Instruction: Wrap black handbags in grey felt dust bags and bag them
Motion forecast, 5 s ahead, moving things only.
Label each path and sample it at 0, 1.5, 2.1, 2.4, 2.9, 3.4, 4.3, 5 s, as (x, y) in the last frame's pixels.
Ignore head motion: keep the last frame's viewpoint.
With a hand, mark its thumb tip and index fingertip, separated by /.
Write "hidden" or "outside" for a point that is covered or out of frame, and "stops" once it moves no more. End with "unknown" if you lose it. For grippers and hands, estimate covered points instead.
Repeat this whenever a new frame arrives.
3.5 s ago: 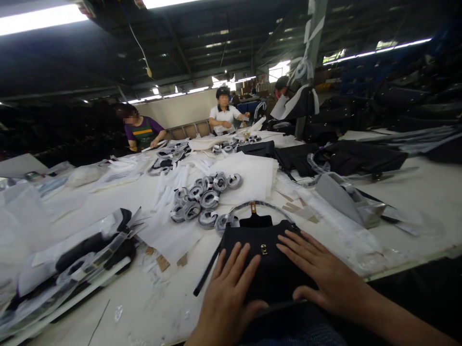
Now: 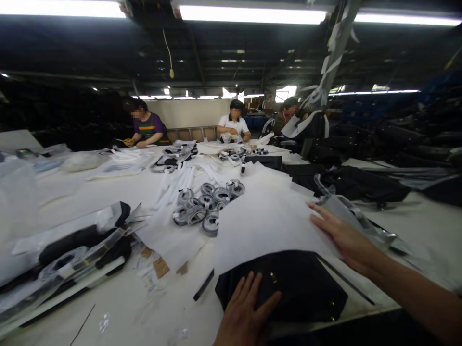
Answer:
black handbag with gold clasp: (278, 284) (278, 284) (278, 284) (278, 284) (278, 284) (278, 284) (278, 284) (272, 262)
thin white wrapping sheet: hidden (272, 275) (278, 267) (277, 267) (275, 269) (274, 273) (274, 260) (274, 259)
left hand: (266, 321)/(277, 295) (266, 334)/(278, 310) (283, 305)/(284, 290) (274, 295)/(276, 269) (275, 298)/(274, 275) (275, 297)/(276, 274) (255, 266)/(260, 256) (259, 245)/(255, 243)

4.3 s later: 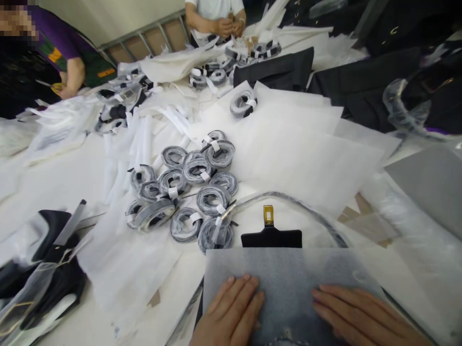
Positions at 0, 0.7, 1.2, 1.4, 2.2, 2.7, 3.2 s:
black handbag with gold clasp: (285, 293) (284, 296) (282, 293) (280, 293) (285, 328) (297, 338) outside
thin white wrapping sheet: (287, 293) (291, 321) (286, 307) (283, 307) (298, 331) stops
left hand: (254, 320)/(262, 294) (258, 321)/(251, 298) (255, 280)/(255, 267) (255, 278)/(256, 268) outside/(291, 317) outside/(294, 325) outside/(297, 338)

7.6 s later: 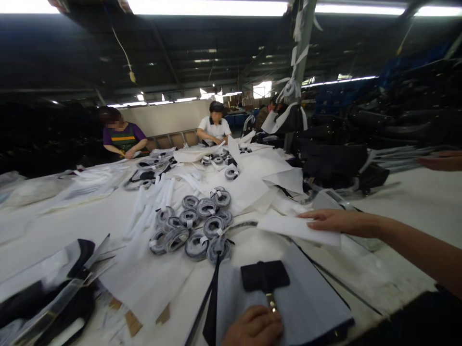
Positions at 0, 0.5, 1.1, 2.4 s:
black handbag with gold clasp: (278, 298) (271, 305) stops
white foam strip: (297, 229) (304, 260) (266, 308) (277, 323)
left hand: (275, 339)/(287, 329) outside/(290, 332) outside/(289, 335) outside
right hand: (307, 226)/(296, 219) (300, 279)/(284, 253) (297, 323)/(273, 311) outside/(275, 324)

